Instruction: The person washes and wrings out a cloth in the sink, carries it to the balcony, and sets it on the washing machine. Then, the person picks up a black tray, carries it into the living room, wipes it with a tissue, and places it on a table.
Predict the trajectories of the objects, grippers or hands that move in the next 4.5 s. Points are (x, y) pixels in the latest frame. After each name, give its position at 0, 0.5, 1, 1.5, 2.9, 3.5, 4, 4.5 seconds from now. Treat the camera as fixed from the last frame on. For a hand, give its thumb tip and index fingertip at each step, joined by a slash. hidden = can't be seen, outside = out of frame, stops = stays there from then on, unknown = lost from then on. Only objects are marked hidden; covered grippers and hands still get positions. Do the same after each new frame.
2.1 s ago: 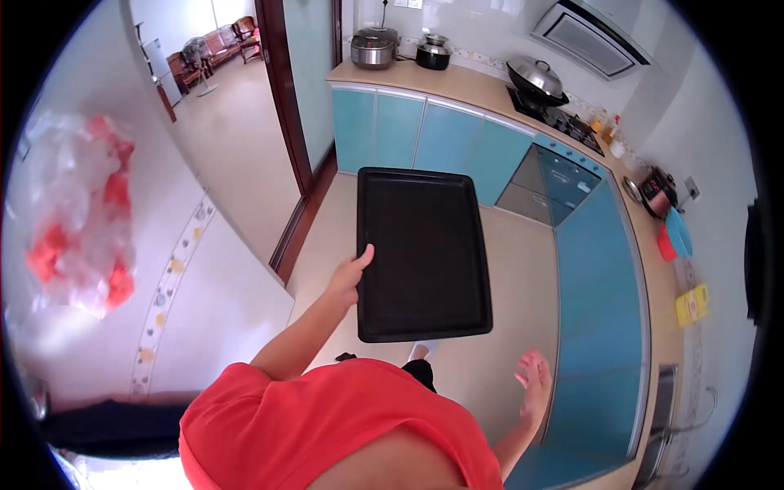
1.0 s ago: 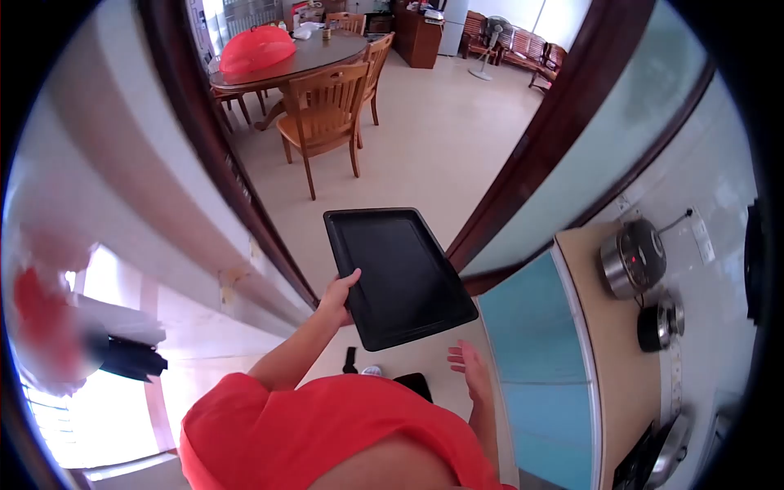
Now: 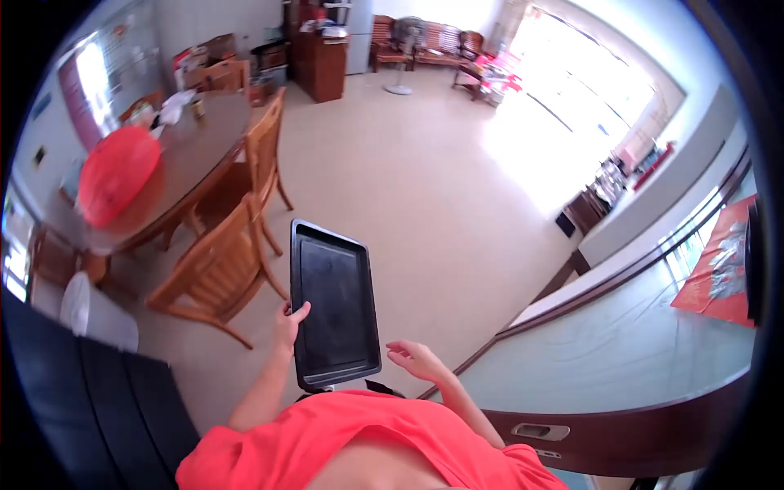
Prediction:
black baking tray: (334, 306) (388, 203) (406, 134) (469, 110) (564, 117) (578, 124) stops
white tissue: hidden hidden hidden hidden hidden (643, 173) (628, 183) (624, 184)
left hand: (308, 304)/(306, 304) (367, 181)/(369, 191) (392, 120)/(390, 128) (461, 99)/(459, 105) (559, 107)/(558, 111) (576, 114)/(575, 118) stops
right hand: (395, 353)/(394, 345) (484, 291)/(491, 292) (493, 160)/(495, 161) (513, 237)/(510, 241) (609, 163)/(609, 166) (642, 174)/(643, 176) (627, 183)/(627, 183) (621, 184)/(620, 187)

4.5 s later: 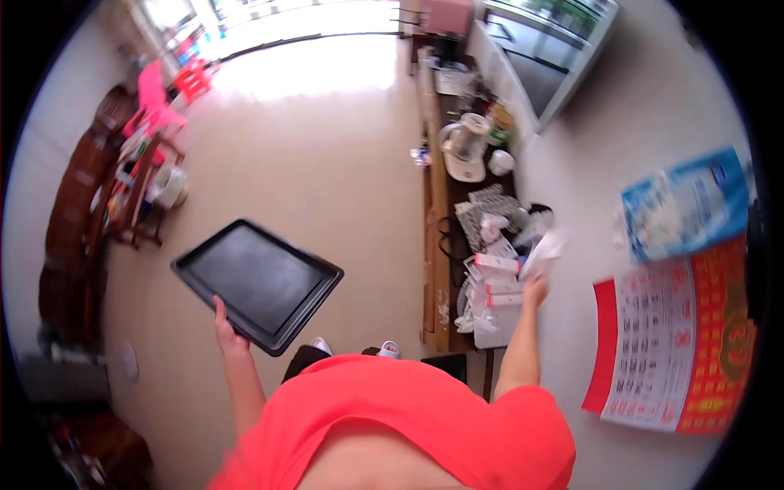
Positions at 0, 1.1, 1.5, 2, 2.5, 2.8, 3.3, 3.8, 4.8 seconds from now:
black baking tray: (257, 283) (115, 215) (102, 187) (92, 185) (81, 186) (84, 176) (80, 181) (77, 182) (87, 166)
white tissue: (543, 254) (105, 191) (85, 182) (85, 165) (88, 195) (79, 187) (97, 166) (88, 160) (80, 177)
left hand: (215, 297)/(232, 290) (109, 249)/(115, 245) (96, 214)/(100, 214) (84, 206)/(87, 206) (74, 203)/(79, 203) (74, 195)/(79, 194) (70, 197)/(75, 195) (72, 198)/(77, 195) (82, 187)/(85, 186)
right hand: (532, 277)/(535, 284) (102, 211)/(108, 208) (87, 196)/(89, 194) (86, 174)/(84, 168) (93, 197)/(89, 198) (85, 189)/(83, 189) (101, 170)/(98, 170) (90, 165)/(87, 161) (85, 179)/(81, 179)

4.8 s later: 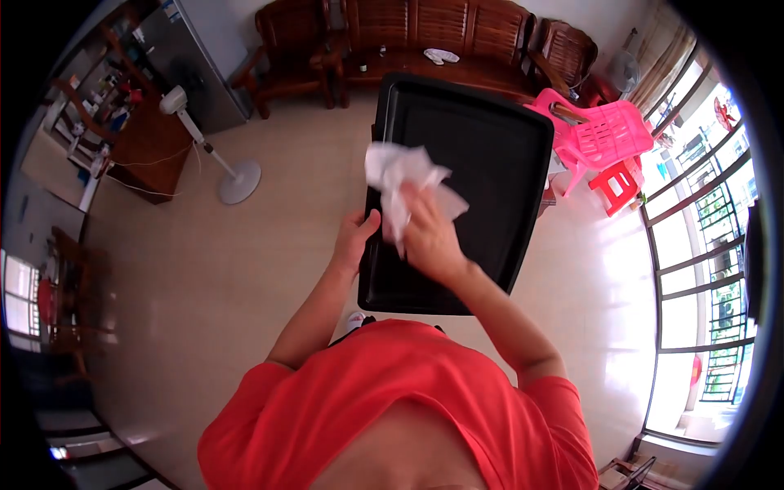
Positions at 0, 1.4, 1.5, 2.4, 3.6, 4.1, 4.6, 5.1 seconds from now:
black baking tray: (456, 196) (500, 296) (497, 318) outside outside outside outside outside
white tissue: (410, 186) (523, 441) (432, 476) hidden hidden hidden hidden hidden
left hand: (379, 215)/(388, 219) (477, 266)/(474, 265) (479, 282)/(477, 280) outside outside outside outside outside
right hand: (405, 223)/(401, 207) (511, 461)/(512, 456) outside unknown

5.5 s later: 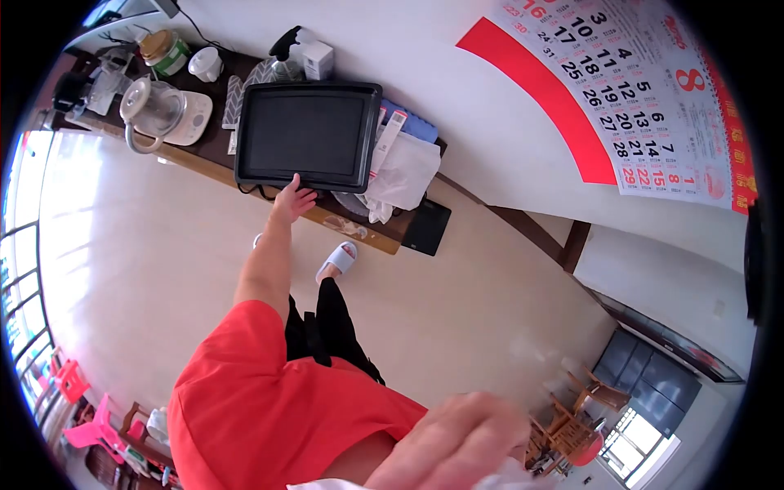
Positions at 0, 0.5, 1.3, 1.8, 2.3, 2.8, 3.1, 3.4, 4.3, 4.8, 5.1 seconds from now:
black baking tray: (307, 136) (305, 136) (306, 137) (307, 124) (305, 124) (305, 122) (307, 119) (306, 114) (303, 121) (309, 135) (304, 137)
white tissue: (490, 480) outside (395, 259) (369, 227) (349, 203) (322, 215) (312, 163) (305, 157) hidden hidden (352, 289)
pair of long white and pink boxes: (386, 141) (386, 141) (386, 141) (372, 139) (351, 197) (355, 194) stops
single long white and pink box: (309, 155) (309, 155) (309, 155) (309, 155) (309, 155) (309, 155) (301, 154) (298, 152) (283, 190) stops
left hand: (297, 174)/(305, 183) (287, 190)/(296, 200) (293, 181)/(304, 188) (273, 148)/(285, 147) (274, 145)/(285, 145) (273, 139)/(285, 139) (272, 135)/(284, 134) (272, 128)/(287, 127) (277, 138)/(289, 138) (288, 168)/(297, 173) (286, 178)/(295, 191)
right hand: outside outside (401, 238)/(393, 244) (371, 127)/(412, 110) (367, 180)/(388, 201) (333, 189)/(344, 195) (313, 139)/(343, 133) (306, 143)/(342, 136) (293, 182)/(293, 174) (343, 251)/(342, 233) (348, 271)/(361, 262)

